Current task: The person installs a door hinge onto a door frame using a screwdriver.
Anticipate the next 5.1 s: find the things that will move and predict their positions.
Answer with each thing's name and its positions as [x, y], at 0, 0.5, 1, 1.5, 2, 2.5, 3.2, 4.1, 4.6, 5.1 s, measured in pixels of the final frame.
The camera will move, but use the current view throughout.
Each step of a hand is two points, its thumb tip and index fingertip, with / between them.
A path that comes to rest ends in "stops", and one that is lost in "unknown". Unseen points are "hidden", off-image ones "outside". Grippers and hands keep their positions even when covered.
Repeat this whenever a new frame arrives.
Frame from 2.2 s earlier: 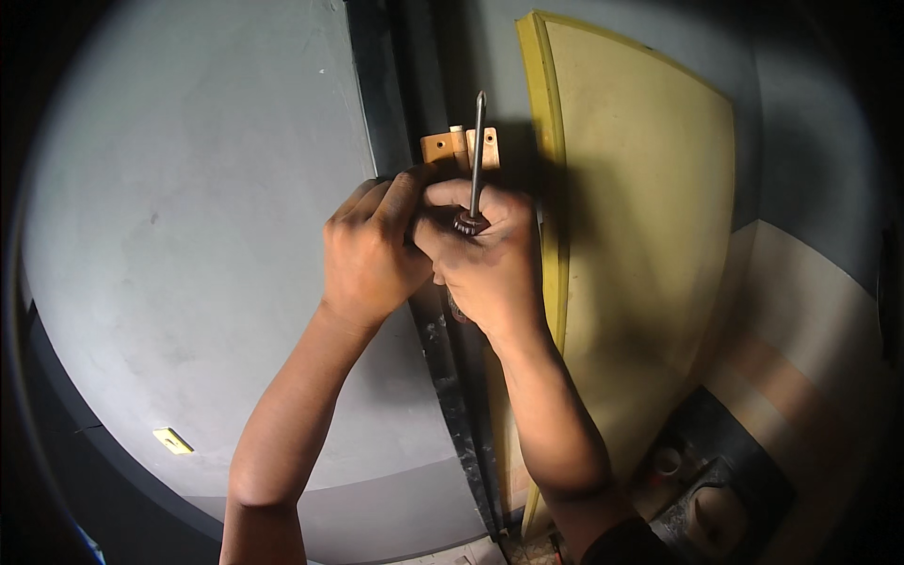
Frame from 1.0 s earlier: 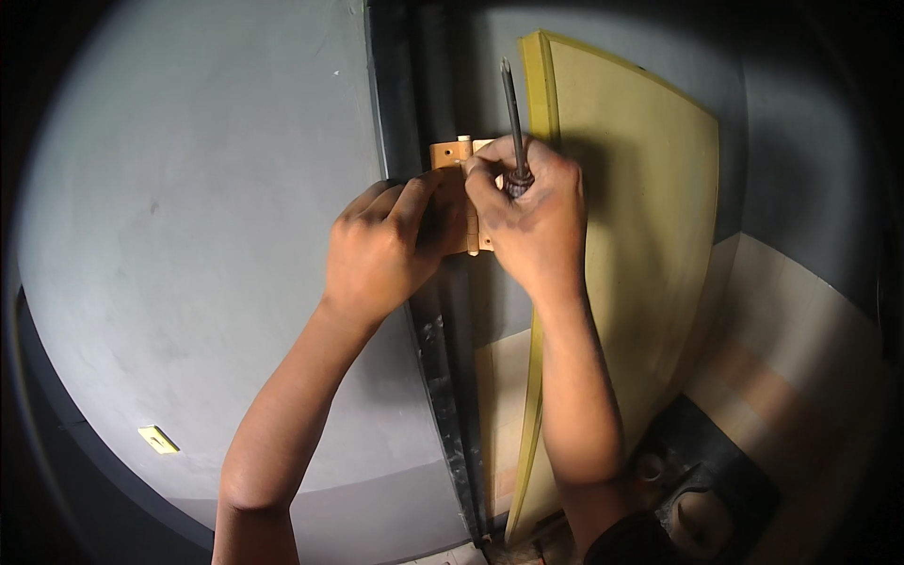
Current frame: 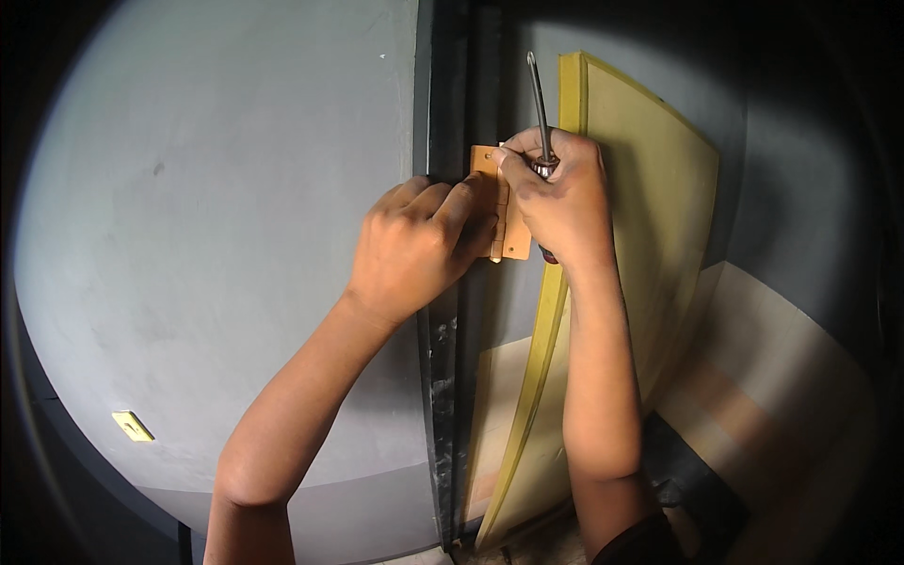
red and black screwdriver: [545, 165] [537, 165] [539, 166] [537, 169] [555, 176] [588, 221] [565, 210] [605, 210] [594, 193] [591, 181]
orange metal door hinge: [500, 203] [497, 206] [499, 207] [501, 207] [504, 204] [501, 201] [504, 201] [504, 206] [497, 177] [491, 174]
left hand: [479, 222]/[476, 184] [481, 223]/[484, 160] [484, 220]/[486, 159] [477, 182]/[481, 152] [475, 179]/[481, 153] [459, 183]/[473, 152] [470, 180]/[476, 157] [490, 189]/[503, 158] [504, 210]/[520, 153] [505, 201]/[520, 154]
right hand: [506, 150]/[511, 159] [494, 148]/[497, 157] [496, 146]/[497, 157] [502, 153]/[496, 156] [510, 164]/[516, 157] [577, 224]/[570, 216] [560, 216]/[556, 194] [562, 213]/[573, 191] [600, 209]/[633, 203] [639, 224]/[631, 167]

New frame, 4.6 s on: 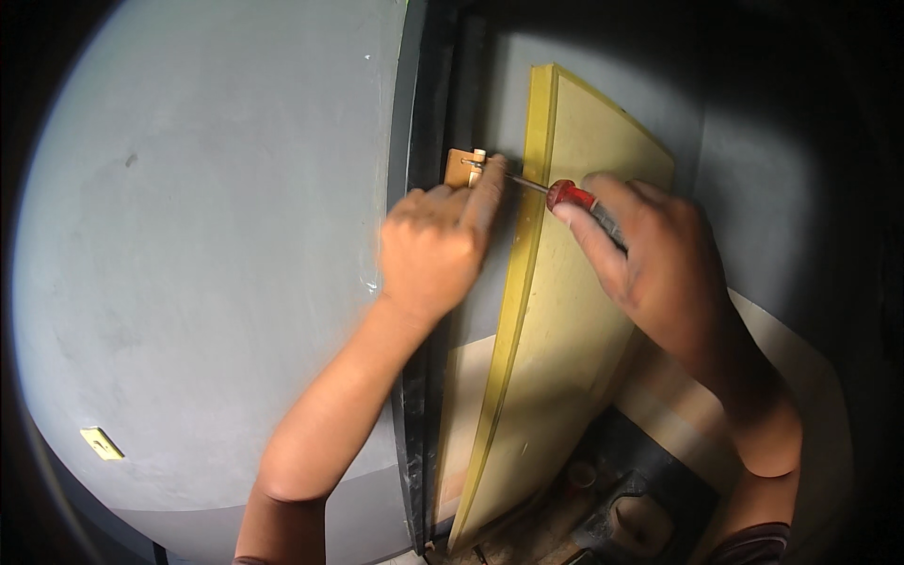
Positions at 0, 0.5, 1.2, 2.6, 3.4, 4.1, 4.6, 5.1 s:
red and black screwdriver: [565, 198] [562, 186] [549, 186] [535, 167] [542, 199] [548, 174] [539, 195] [548, 176]
orange metal door hinge: [469, 181] [466, 178] [466, 207] [466, 207] [479, 213] [477, 212] [473, 213] [469, 207]
left hand: [474, 212]/[493, 159] [476, 203]/[493, 160] [458, 166]/[454, 148] [443, 173]/[449, 161] [462, 174]/[457, 180] [458, 170]/[456, 178] [451, 177]/[453, 176] [451, 177]/[450, 148]
right hand: [570, 212]/[599, 207] [605, 226]/[601, 175] [591, 233]/[593, 184] [550, 183]/[566, 124] [574, 234]/[576, 191] [560, 185]/[587, 195] [536, 205]/[577, 225] [575, 215]/[577, 173]

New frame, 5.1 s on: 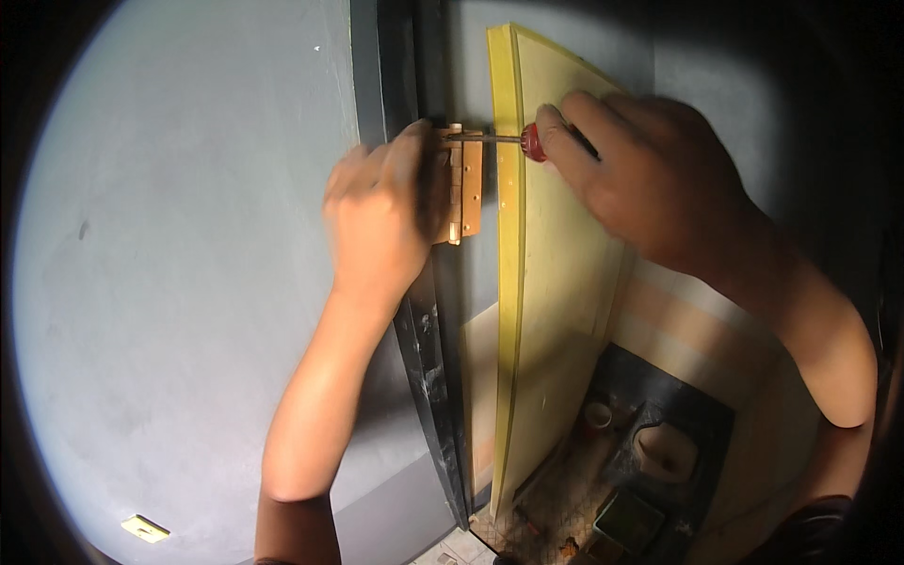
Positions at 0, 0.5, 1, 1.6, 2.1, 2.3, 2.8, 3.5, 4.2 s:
red and black screwdriver: [537, 141] [526, 137] [535, 141] [541, 136] [536, 145] [537, 162] [543, 159] [541, 127] [538, 138]
left hand: [432, 158]/[428, 129] [433, 177]/[385, 150] [437, 174]/[377, 153] [524, 131]/[569, 161] [509, 114]/[551, 147] [529, 141]/[563, 163] [540, 149]/[577, 167] [530, 124]/[556, 156] [504, 121]/[556, 147]
right hand: [570, 176]/[567, 135] [566, 151]/[556, 133] [554, 160]/[554, 126] [548, 70]/[566, 109] [560, 167]/[565, 141] [566, 157]/[575, 139] [599, 207]/[569, 140] [595, 134]/[587, 80] [570, 166]/[565, 117]

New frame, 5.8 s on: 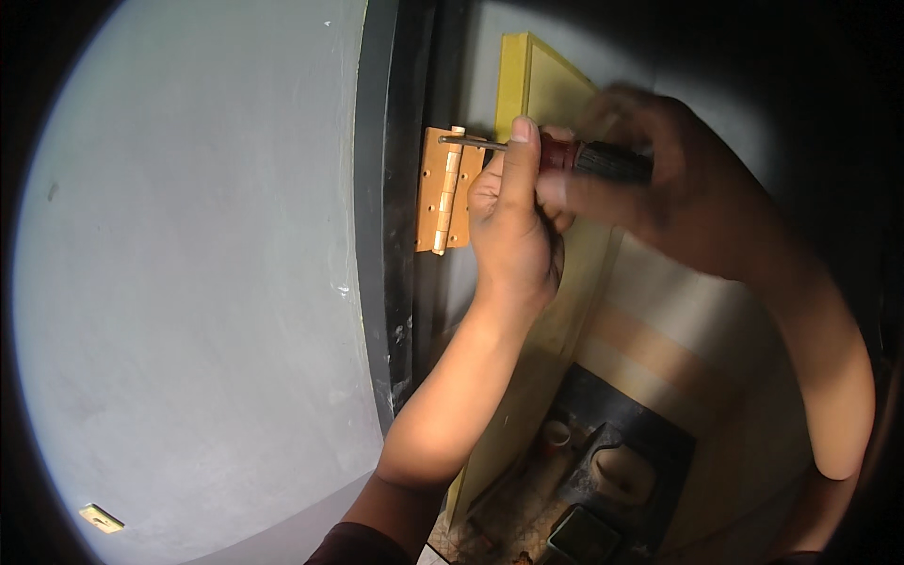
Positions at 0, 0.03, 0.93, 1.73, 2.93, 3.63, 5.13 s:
red and black screwdriver: [551, 153] [556, 155] [538, 149] [526, 117] [544, 145] [538, 169] [538, 162]
left hand: [515, 118]/[572, 139] [514, 120]/[571, 141] [492, 130]/[543, 180] [432, 239]/[471, 266] [432, 240]/[468, 256] [427, 244]/[454, 237] [426, 245]/[471, 246]
right hand: [574, 188]/[595, 142] [576, 189]/[593, 136] [554, 172]/[587, 141] [540, 94]/[575, 72] [550, 168]/[573, 148] [551, 203]/[560, 163] [529, 156]/[557, 191]

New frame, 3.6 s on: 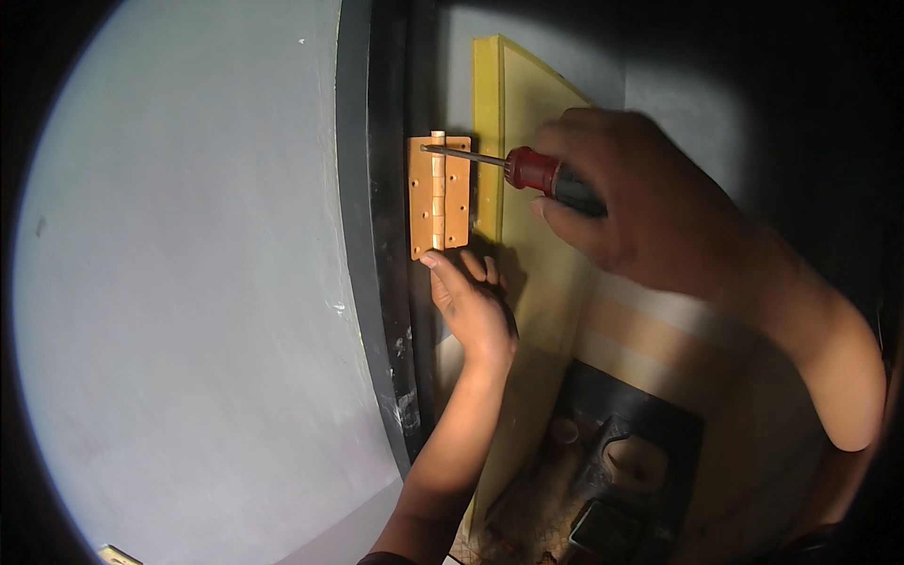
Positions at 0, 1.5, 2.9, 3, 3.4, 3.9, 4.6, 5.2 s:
red and black screwdriver: [527, 168] [527, 161] [490, 252] [482, 249] [490, 256] [493, 258] [498, 262] [494, 462]
orange metal door hinge: [438, 195] [442, 194] [424, 193] [425, 192] [438, 198] [443, 203] [447, 204] [455, 202]
left hand: [423, 253]/[449, 244] [423, 254]/[467, 251] [398, 275]/[342, 250] [397, 273]/[339, 252] [404, 264]/[351, 243] [410, 267]/[367, 250] [413, 269]/[370, 253] [351, 432]/[362, 417]
right hand: [543, 200]/[548, 160] [518, 156]/[548, 188] [458, 251]/[456, 251] [451, 245]/[448, 251] [455, 247]/[452, 252] [458, 248]/[455, 255] [465, 248]/[460, 255] [470, 468]/[473, 468]

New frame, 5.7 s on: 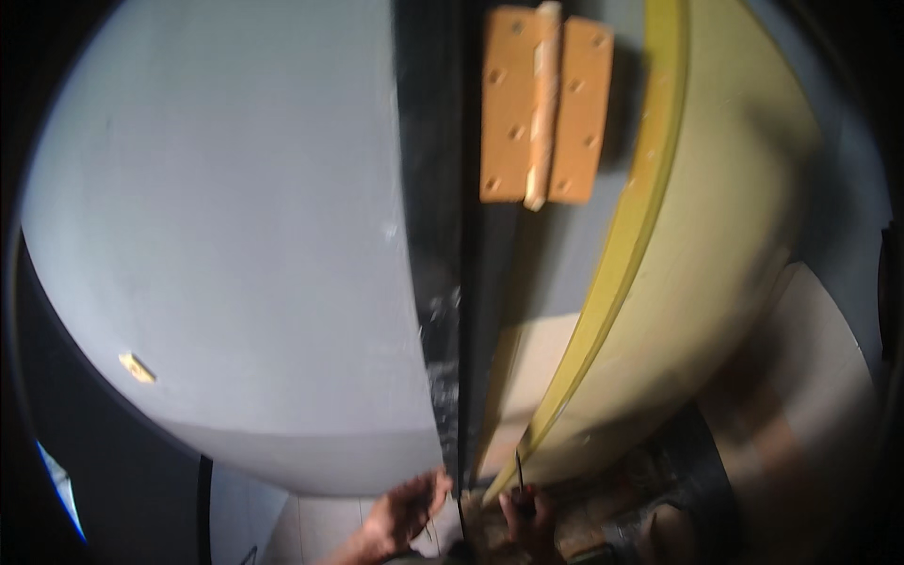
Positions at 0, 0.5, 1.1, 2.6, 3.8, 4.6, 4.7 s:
red and black screwdriver: [523, 497] [463, 539] [395, 551] outside [434, 553] [603, 370] [599, 370]
small metal screw: hidden hidden hidden hidden [410, 410] [483, 190] [473, 188]
bunch of small screws: hidden [394, 485] [324, 495] [263, 507] hidden hidden hidden
left hand: [421, 478]/[443, 471] [390, 460]/[412, 436] [316, 471]/[332, 444] [235, 479]/[265, 463] [405, 429]/[447, 436] [487, 208]/[525, 170] [481, 207]/[515, 166]
right hand: [503, 498]/[510, 500] [440, 548]/[454, 526] [377, 559]/[390, 536] outside/[325, 561] [417, 559]/[451, 544] [608, 437]/[617, 343] [606, 434]/[614, 342]

